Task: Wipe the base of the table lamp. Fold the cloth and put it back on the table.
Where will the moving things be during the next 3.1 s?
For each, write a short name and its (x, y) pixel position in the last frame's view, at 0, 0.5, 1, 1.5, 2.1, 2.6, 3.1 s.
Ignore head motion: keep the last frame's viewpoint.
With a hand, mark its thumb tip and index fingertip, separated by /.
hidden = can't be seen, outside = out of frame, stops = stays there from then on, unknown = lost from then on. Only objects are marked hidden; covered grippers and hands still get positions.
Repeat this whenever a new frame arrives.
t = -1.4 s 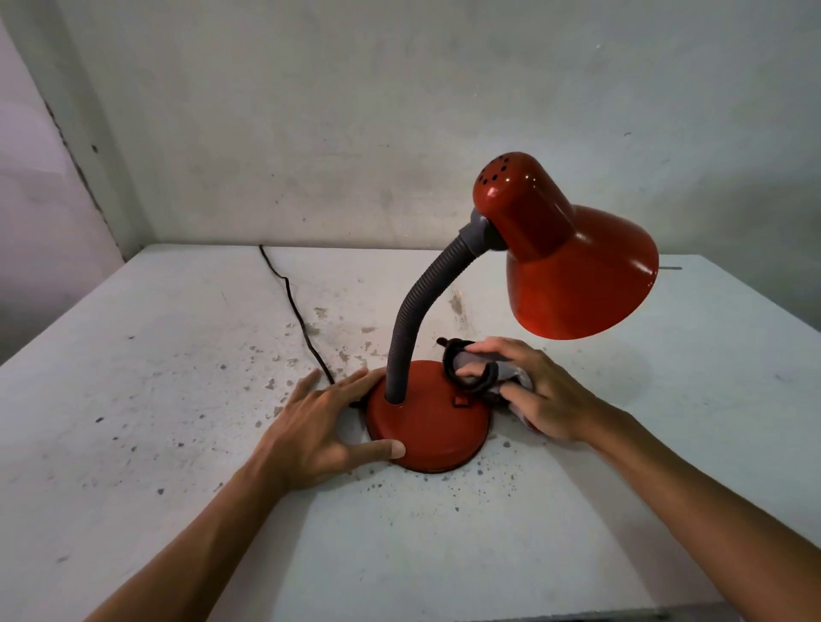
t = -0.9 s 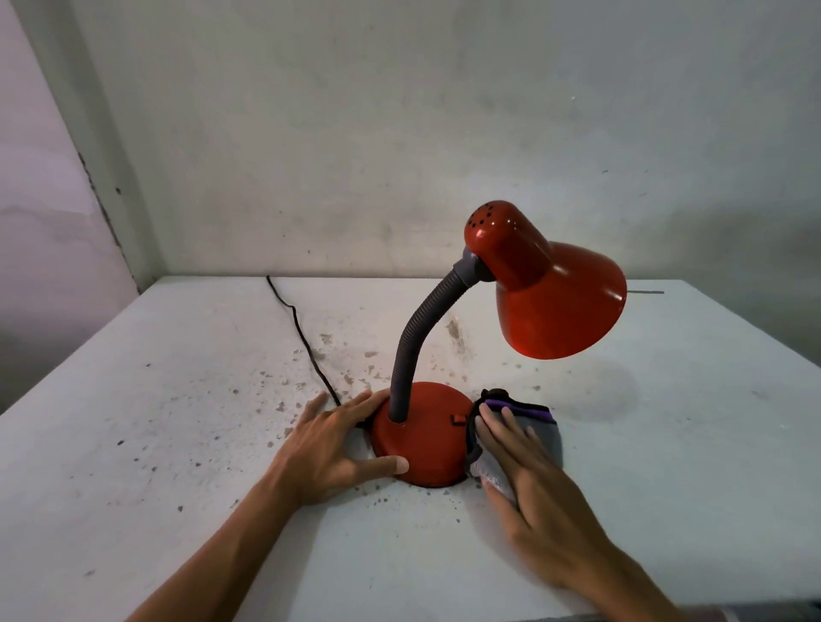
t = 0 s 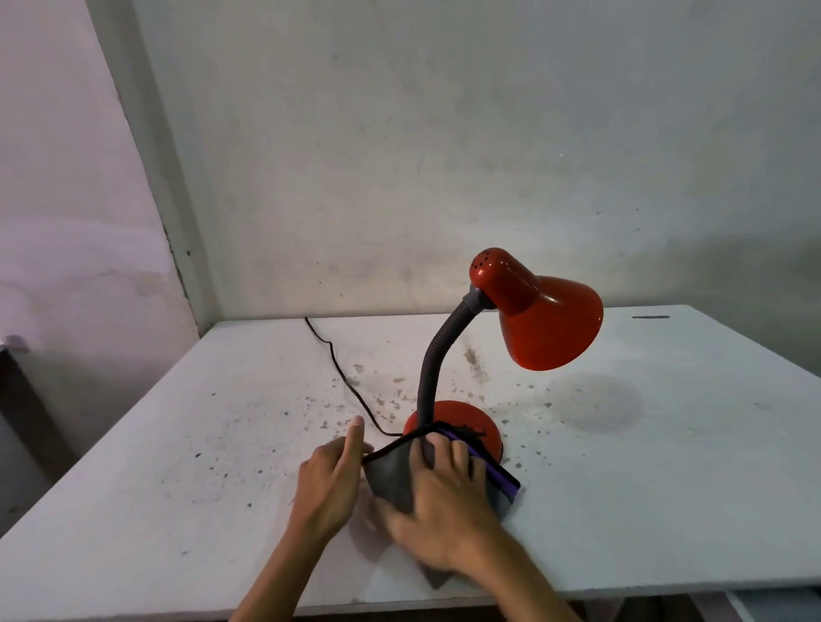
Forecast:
grey cloth with purple and black trim: (436, 485) (443, 484) (441, 369) (446, 243) (521, 194) (769, 255) (684, 432)
left hand: (363, 421)/(376, 453) (423, 483)/(382, 423) (398, 387)/(391, 313) (391, 244)/(394, 233) (469, 112)/(465, 184) (697, 209)/(708, 242) (642, 406)/(643, 419)
right hand: (372, 483)/(409, 442) (474, 482)/(487, 439) (485, 404)/(468, 326) (495, 237)/(485, 238) (563, 125)/(575, 166) (807, 211)/(804, 253) (703, 394)/(716, 409)

